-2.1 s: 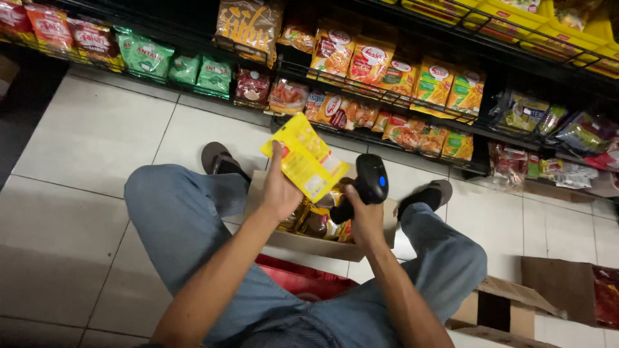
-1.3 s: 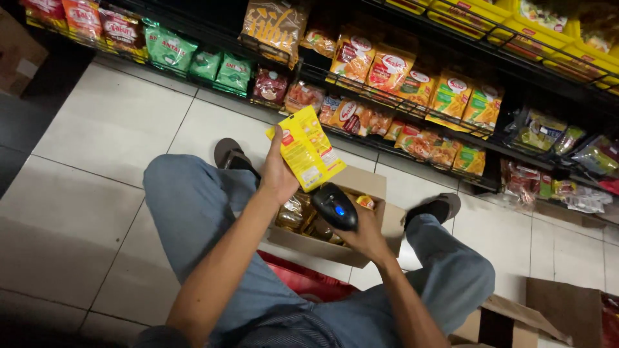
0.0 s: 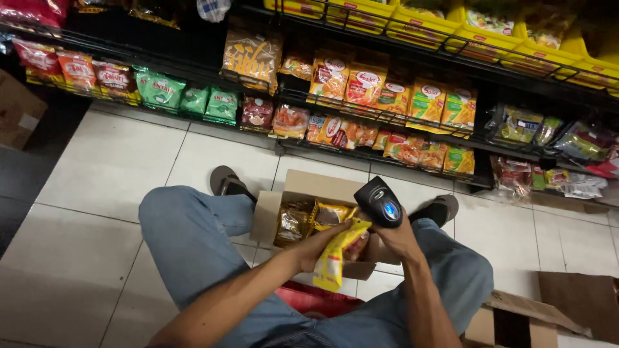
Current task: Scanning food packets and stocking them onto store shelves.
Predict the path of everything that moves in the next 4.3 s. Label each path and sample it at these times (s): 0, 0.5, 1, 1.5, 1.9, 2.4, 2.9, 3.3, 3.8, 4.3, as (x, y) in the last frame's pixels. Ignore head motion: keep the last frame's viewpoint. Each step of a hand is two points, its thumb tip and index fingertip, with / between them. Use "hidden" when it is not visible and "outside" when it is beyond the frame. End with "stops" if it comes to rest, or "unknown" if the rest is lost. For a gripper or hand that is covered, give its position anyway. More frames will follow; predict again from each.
black barcode scanner: (379, 203) (372, 205) (389, 193) (456, 202) (452, 204) (443, 208) (436, 209) (433, 210) (429, 213) (453, 199)
yellow Sasa packet: (339, 253) (330, 237) (347, 229) (318, 94) (316, 66) (314, 74) (310, 72) (310, 70) (309, 75) (310, 68)
left hand: (350, 221)/(363, 240) (333, 205)/(354, 225) (342, 240)/(336, 235) (318, 97)/(314, 86) (311, 68)/(307, 63) (310, 74)/(304, 60) (332, 92)/(314, 71) (337, 94)/(325, 75) (325, 87)/(320, 81) (343, 173)/(342, 151)
right hand: (365, 223)/(366, 206) (356, 223)/(360, 209) (375, 206)/(376, 197) (441, 200)/(444, 190) (437, 204)/(436, 199) (426, 211)/(423, 208) (420, 214)/(419, 209) (416, 216)/(415, 212) (413, 219)/(412, 215) (436, 201)/(438, 193)

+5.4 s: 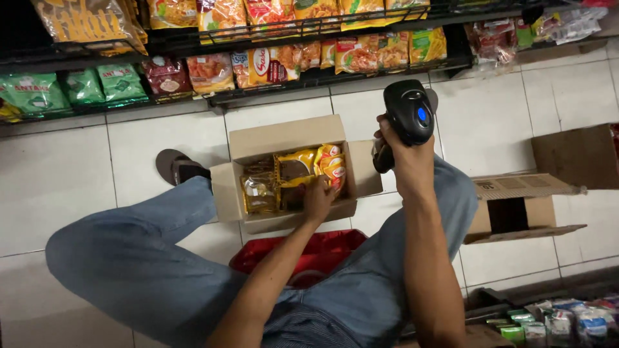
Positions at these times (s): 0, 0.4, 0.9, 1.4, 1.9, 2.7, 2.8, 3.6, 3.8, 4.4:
black barcode scanner: (407, 116) (405, 117) (382, 117) (345, 144) (339, 137) (281, 196) (283, 187) (279, 175) (278, 176) (326, 137)
yellow Sasa packet: (331, 168) (330, 170) (296, 140) (245, 123) (264, 133) (255, 144) (238, 135) (207, 128) (208, 129) (259, 161)
left hand: (334, 187)/(329, 181) (339, 180)/(333, 176) (264, 137)/(269, 126) (219, 129)/(228, 111) (231, 139)/(239, 122) (257, 137)/(264, 133) (234, 128)/(248, 118) (187, 115)/(222, 100) (186, 114)/(221, 100) (271, 154)/(283, 158)
right hand: (382, 124)/(385, 117) (380, 126)/(383, 120) (360, 129)/(361, 122) (324, 158)/(319, 138) (315, 146)/(317, 133) (290, 184)/(283, 165) (292, 192)/(277, 167) (269, 197)/(271, 188) (269, 197)/(269, 183) (306, 153)/(309, 135)

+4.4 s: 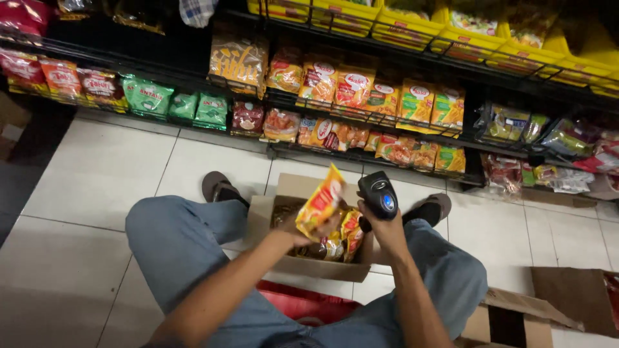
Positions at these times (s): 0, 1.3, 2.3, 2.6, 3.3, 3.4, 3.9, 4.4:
black barcode scanner: (378, 196) (430, 202) (406, 199) (407, 200) (432, 178) (432, 176) (434, 174) (372, 182)
yellow Sasa packet: (321, 202) (288, 68) (291, 71) (284, 64) stops
yellow Sasa packet: (350, 227) (350, 227) (350, 227) (350, 227) (350, 227) (350, 227) (352, 220) (316, 172)
left hand: (325, 202)/(333, 208) (288, 85)/(280, 57) (312, 103)/(302, 93) (310, 106)/(302, 94) (350, 222)/(346, 210) (356, 226)/(349, 214) (350, 201)/(353, 202) (297, 156)/(300, 151)
right hand: (360, 204)/(364, 192) (411, 203)/(413, 200) (389, 204)/(390, 202) (391, 207)/(391, 203) (409, 180)/(415, 177) (409, 178)/(415, 175) (412, 178)/(416, 174) (355, 190)/(358, 178)

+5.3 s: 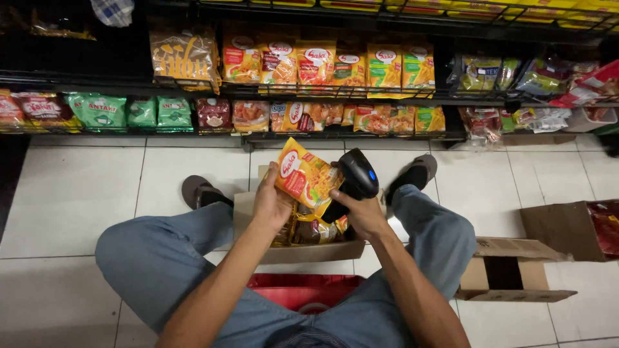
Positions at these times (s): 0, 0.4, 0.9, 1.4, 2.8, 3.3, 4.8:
black barcode scanner: (356, 177) (333, 196) (303, 222) (307, 213) (351, 178) (383, 177) (382, 182)
yellow Sasa packet: (308, 178) (312, 211) (290, 175) (270, 165) (299, 152) (250, 68) (248, 60)
left hand: (270, 164)/(287, 160) (296, 189)/(322, 205) (265, 157)/(283, 147) (213, 154)/(255, 135) (294, 167)/(286, 156) (243, 68)/(215, 55) (276, 86)/(259, 57)
right hand: (332, 194)/(340, 166) (339, 215)/(338, 180) (308, 244)/(300, 210) (300, 232)/(302, 224) (330, 192)/(334, 187) (361, 184)/(365, 187) (363, 190)/(364, 192)

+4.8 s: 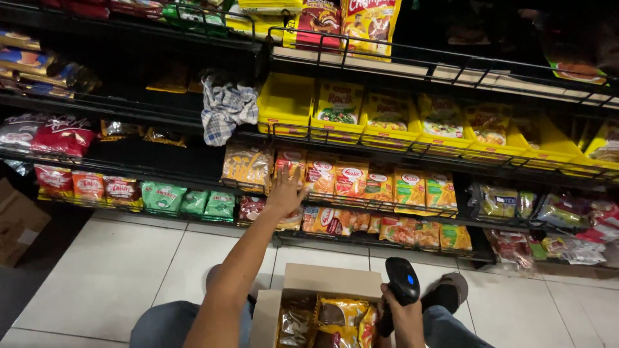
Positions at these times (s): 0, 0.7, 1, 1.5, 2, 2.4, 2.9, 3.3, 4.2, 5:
black barcode scanner: (401, 282) (440, 255) (442, 255) (434, 254) (387, 262) (386, 258) (386, 259) (384, 257) (372, 262) (324, 308)
yellow Sasa packet: (368, 327) (368, 327) (366, 309) (358, 281) (330, 245) (335, 260) (333, 269) (333, 264) (327, 262) (335, 269)
left hand: (309, 188)/(298, 166) (341, 306)/(342, 292) (372, 323)/(371, 311) (355, 281)/(362, 274) (308, 240)/(316, 233) (303, 236)/(315, 238) (308, 247)/(316, 251) (306, 244)/(303, 245) (315, 250)/(319, 247) (318, 261)/(332, 268)
right hand: (382, 289)/(383, 291) (419, 256)/(424, 255) (421, 258)/(426, 258) (415, 259)/(416, 259) (373, 266)/(372, 256) (367, 265)/(370, 257) (366, 269)/(369, 259) (363, 267)/(369, 260) (358, 275)/(364, 262) (331, 304)/(324, 291)

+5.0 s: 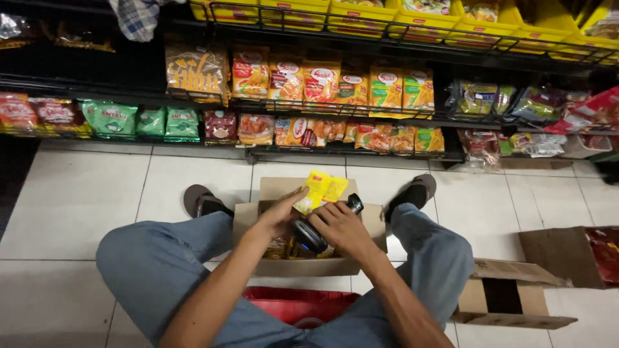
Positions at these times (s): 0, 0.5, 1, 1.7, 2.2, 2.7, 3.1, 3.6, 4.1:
black barcode scanner: (313, 234) (313, 226) (310, 213) (365, 187) (355, 192) (379, 183) (413, 188) (409, 189) (402, 195)
yellow Sasa packet: (321, 191) (298, 172) (283, 160) (323, 212) (324, 206) (315, 189) (259, 95) (260, 76) (271, 84)
left hand: (304, 186)/(319, 192) (291, 170)/(296, 160) (268, 160)/(276, 150) (314, 197)/(327, 205) (316, 194)/(318, 194) (311, 196)/(310, 191) (259, 100)/(258, 95) (261, 72)/(259, 66) (254, 81)/(254, 72)
right hand: (321, 230)/(312, 218) (322, 228)/(316, 209) (299, 229)/(305, 223) (345, 199)/(348, 183) (348, 207)/(352, 187) (359, 192)/(364, 185) (391, 195)/(394, 191) (389, 196)/(391, 194) (383, 203)/(386, 199)

